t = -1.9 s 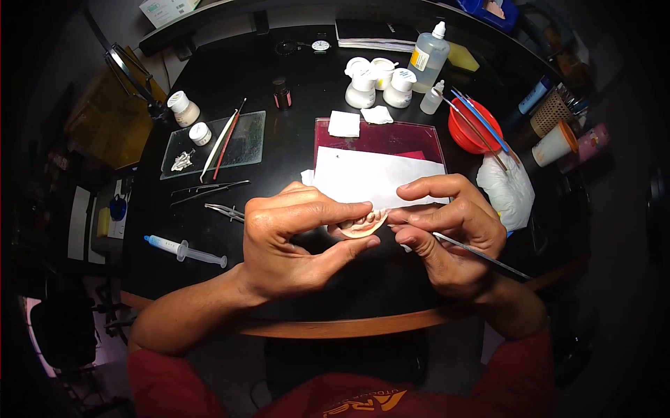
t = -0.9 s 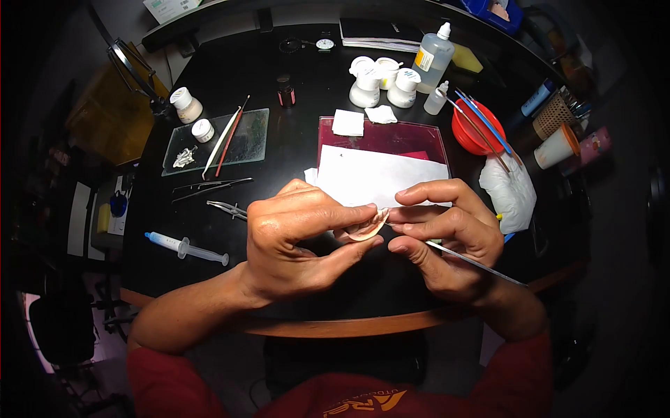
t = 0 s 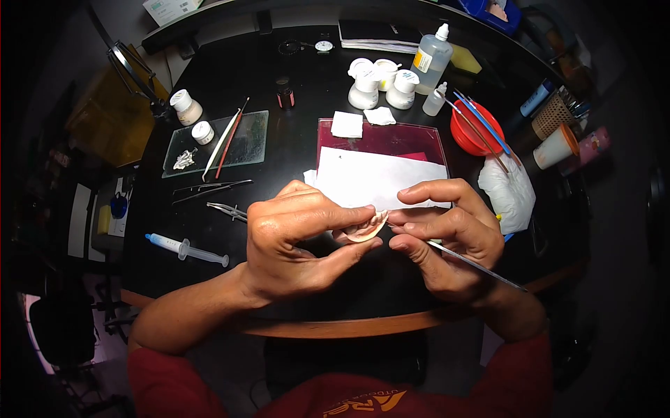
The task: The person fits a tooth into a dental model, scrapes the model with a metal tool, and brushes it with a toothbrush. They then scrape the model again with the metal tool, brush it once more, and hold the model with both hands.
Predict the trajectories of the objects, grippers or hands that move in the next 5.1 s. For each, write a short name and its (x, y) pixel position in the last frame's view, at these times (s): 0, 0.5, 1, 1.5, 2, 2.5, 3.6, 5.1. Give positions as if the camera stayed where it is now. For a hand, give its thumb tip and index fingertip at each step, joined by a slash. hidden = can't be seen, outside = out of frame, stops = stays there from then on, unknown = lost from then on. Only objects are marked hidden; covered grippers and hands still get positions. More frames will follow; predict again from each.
metal scalpel: (457, 256) (461, 252) (461, 253) (461, 255) (454, 262) (450, 268) (452, 272) (460, 255)

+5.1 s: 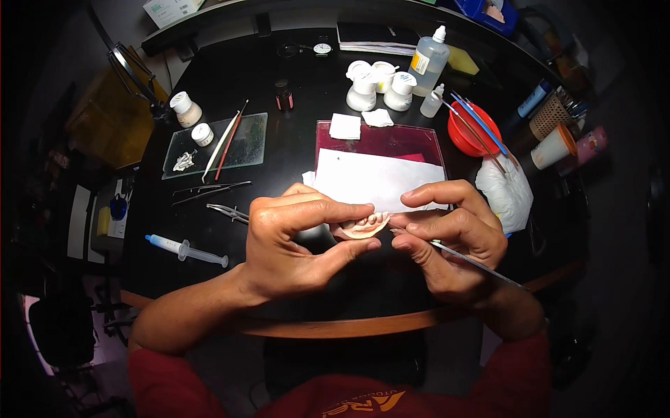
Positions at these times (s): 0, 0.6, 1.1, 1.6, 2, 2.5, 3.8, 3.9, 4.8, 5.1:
pink dental model with teeth: (363, 226) (351, 209) (347, 201) (362, 225) (358, 223) (350, 237) (329, 194) (332, 192) (341, 196) (339, 192)
metal scalpel: (457, 254) (492, 222) (362, 283) (367, 290) (367, 290) (367, 290) (367, 290) (367, 290) (374, 300) (443, 235)
yellow toothbrush: (491, 216) (491, 216) (491, 216) (466, 251) (464, 236) (389, 251) (414, 252) (412, 257) (376, 284) (376, 284)
left hand: (365, 245)/(368, 211) (350, 223)/(355, 195) (351, 218)/(354, 191) (365, 240)/(370, 219) (365, 242)/(369, 207) (352, 259)/(357, 230) (336, 214)/(340, 185) (337, 209)/(341, 181) (346, 220)/(352, 184) (346, 214)/(350, 180)
right hand: (397, 242)/(409, 232) (480, 186)/(435, 226) (362, 300)/(378, 281) (456, 252)/(454, 242) (463, 239)/(461, 227) (406, 250)/(413, 241) (433, 246)/(441, 237) (429, 249)/(440, 238) (376, 304)/(374, 300) (408, 259)/(395, 246)

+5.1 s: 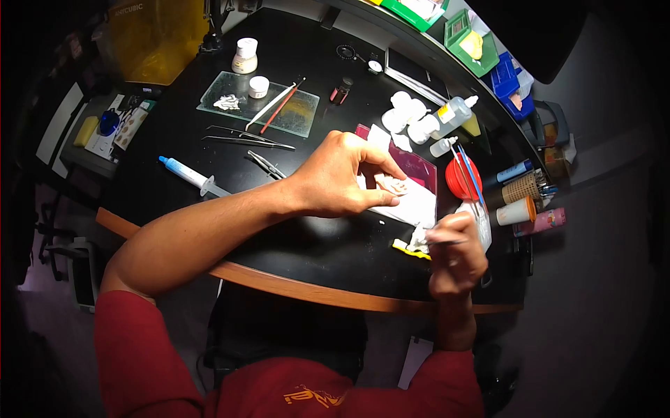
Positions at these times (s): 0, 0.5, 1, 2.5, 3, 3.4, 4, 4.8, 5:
pink dental model with teeth: (390, 185) (393, 208) (393, 208) (402, 214) stops
metal scalpel: (445, 237) (460, 223) (449, 249) (449, 255) (447, 257) (451, 256) (447, 260) stops
left hand: (392, 202)/(400, 179) (389, 221)/(400, 201) (395, 219)/(402, 201) (396, 225)/(406, 209) (396, 226)/(406, 211) (399, 226)/(410, 209) (398, 225)/(409, 209) (398, 229)/(409, 212) (398, 231)/(408, 212)
right hand: (426, 244)/(427, 231) (466, 229)/(468, 213) (429, 223)/(438, 217) (420, 229)/(429, 235) (417, 233)/(427, 236) (422, 231)/(432, 236) (417, 236)/(428, 239) stops

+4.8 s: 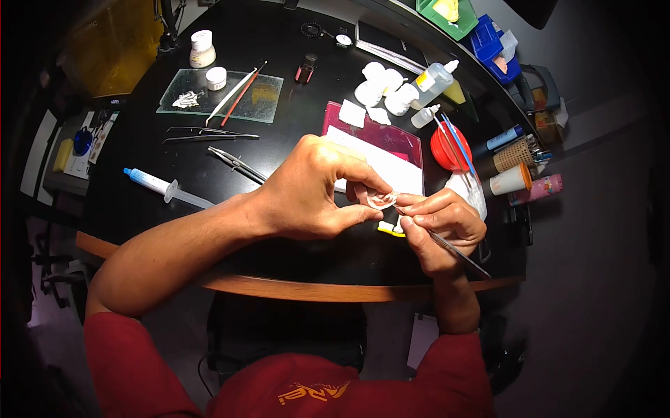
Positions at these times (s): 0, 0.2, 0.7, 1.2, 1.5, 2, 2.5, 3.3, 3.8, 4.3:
pink dental model with teeth: (382, 200) (382, 201) (383, 201) (378, 202) (371, 218) (363, 225) (363, 226) (377, 210) (383, 207) (384, 210)
metal scalpel: (442, 241) (439, 245) (447, 242) (444, 241) (437, 244) (428, 253) (429, 254) (444, 246) stops
left hand: (377, 213)/(387, 192) (377, 215)/(387, 193) (378, 216)/(387, 195) (368, 218)/(383, 196) (359, 233)/(369, 213) (350, 241)/(360, 222) (354, 243)/(363, 225) (372, 230)/(383, 204) (379, 221)/(389, 198) (379, 220)/(389, 199)
right hand: (404, 219)/(418, 223) (401, 221)/(412, 223) (412, 219)/(424, 224) (401, 223)/(414, 224) (393, 237)/(402, 235) (385, 251)/(391, 246) (386, 249)/(396, 248) (406, 230)/(420, 233) (405, 226)/(420, 227) (406, 224)/(420, 225)

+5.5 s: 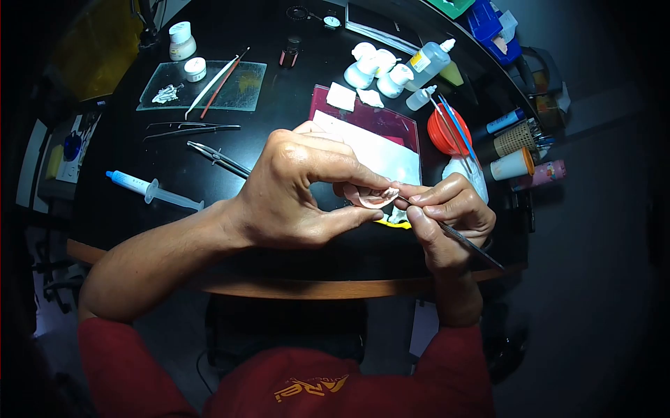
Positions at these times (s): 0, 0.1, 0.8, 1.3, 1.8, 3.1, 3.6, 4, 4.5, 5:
right hand: (412, 210)/(426, 213) (411, 212)/(426, 216) (404, 213)/(420, 219) (409, 214)/(424, 218) (411, 215)/(428, 218) (412, 213)/(426, 219) (400, 219)/(417, 221) (407, 215)/(424, 219) (410, 214)/(427, 221) (400, 221)/(417, 223)

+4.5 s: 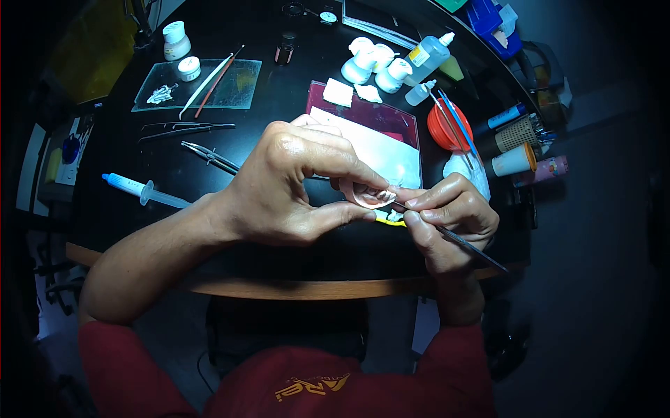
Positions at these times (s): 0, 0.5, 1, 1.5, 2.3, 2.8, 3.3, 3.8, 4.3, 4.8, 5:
pink dental model with teeth: (373, 195) (370, 198) (373, 199) (373, 197) (373, 198) (373, 199) (370, 201) (373, 198) (334, 201) stops
metal scalpel: (451, 236) (442, 240) (449, 236) (447, 238) (449, 235) (452, 236) (440, 239) (451, 236) (477, 233) (413, 234) (410, 221)
left hand: (365, 218)/(383, 188) (364, 218)/(377, 187) (364, 222)/(382, 188) (366, 220)/(381, 189) (365, 221)/(382, 190) (364, 222)/(383, 190) (360, 212)/(374, 192) (361, 213)/(381, 190) (326, 216)/(336, 196) stops
right hand: (409, 212)/(426, 221) (399, 220)/(416, 222) (405, 214)/(424, 218) (404, 219)/(424, 220) (406, 214)/(425, 218) (408, 214)/(428, 220) (395, 221)/(416, 223) (407, 213)/(424, 219) (434, 217)/(427, 213) (405, 231)/(401, 223) (401, 231)/(405, 221)

